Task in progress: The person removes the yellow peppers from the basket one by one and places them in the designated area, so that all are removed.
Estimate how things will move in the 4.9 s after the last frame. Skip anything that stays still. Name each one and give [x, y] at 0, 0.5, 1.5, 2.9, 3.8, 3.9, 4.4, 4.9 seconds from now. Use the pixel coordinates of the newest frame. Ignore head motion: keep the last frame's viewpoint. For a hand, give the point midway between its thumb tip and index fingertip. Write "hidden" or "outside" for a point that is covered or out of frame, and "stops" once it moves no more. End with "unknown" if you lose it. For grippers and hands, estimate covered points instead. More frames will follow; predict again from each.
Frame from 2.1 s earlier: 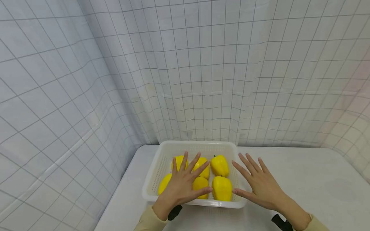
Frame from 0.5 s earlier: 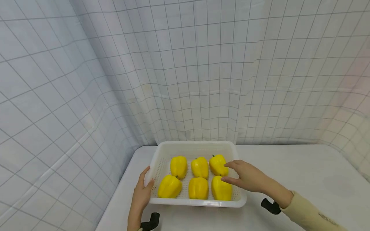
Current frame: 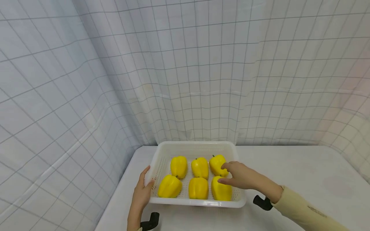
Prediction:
yellow bell pepper: [221, 189] [221, 189] [221, 189] [220, 189] [220, 186] [220, 184] [221, 179] [224, 171]
right hand: [214, 176] [211, 178] [209, 182] [205, 182] [206, 179] [206, 178] [209, 173] [214, 164]

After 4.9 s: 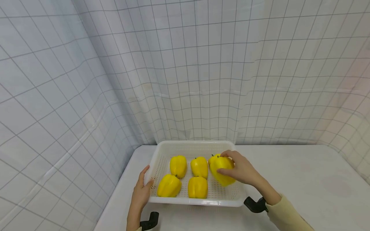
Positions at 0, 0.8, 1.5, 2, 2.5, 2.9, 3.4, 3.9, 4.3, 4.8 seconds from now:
yellow bell pepper: [223, 171] [237, 160] [253, 154] [255, 157] [254, 159] stops
right hand: [213, 164] [228, 153] [246, 147] [247, 150] [246, 152] [245, 154] [244, 154] [245, 153] stops

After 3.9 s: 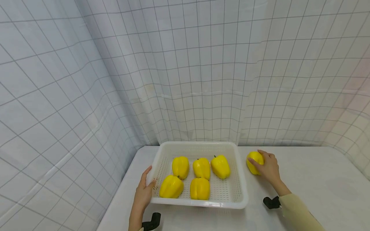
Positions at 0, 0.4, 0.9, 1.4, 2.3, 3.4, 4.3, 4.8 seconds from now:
right hand: [248, 154] [249, 155] [251, 155] [253, 154] [248, 149] [218, 152] [210, 156] [210, 158]

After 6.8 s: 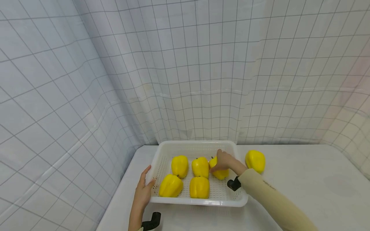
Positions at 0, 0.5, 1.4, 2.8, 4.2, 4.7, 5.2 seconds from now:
yellow bell pepper: [219, 167] [219, 166] [216, 158] [218, 149] [248, 145] [267, 148] [276, 153]
right hand: [209, 161] [208, 161] [205, 152] [208, 141] [242, 139] [261, 143] [270, 147]

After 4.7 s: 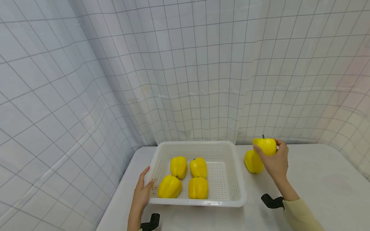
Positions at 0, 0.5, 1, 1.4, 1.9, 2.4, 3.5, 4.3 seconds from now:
yellow bell pepper: [265, 148] [274, 153] [274, 156] [275, 159] stops
right hand: [259, 143] [268, 146] [269, 150] [270, 152] [270, 154] [270, 154] [272, 149] [245, 145]

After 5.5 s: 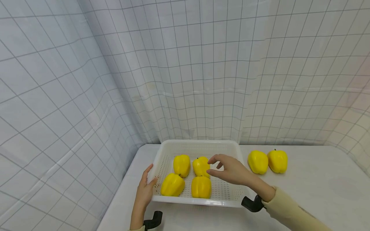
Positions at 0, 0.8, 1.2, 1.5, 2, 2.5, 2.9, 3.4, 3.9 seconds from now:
right hand: [202, 168] [194, 180] [192, 181] stops

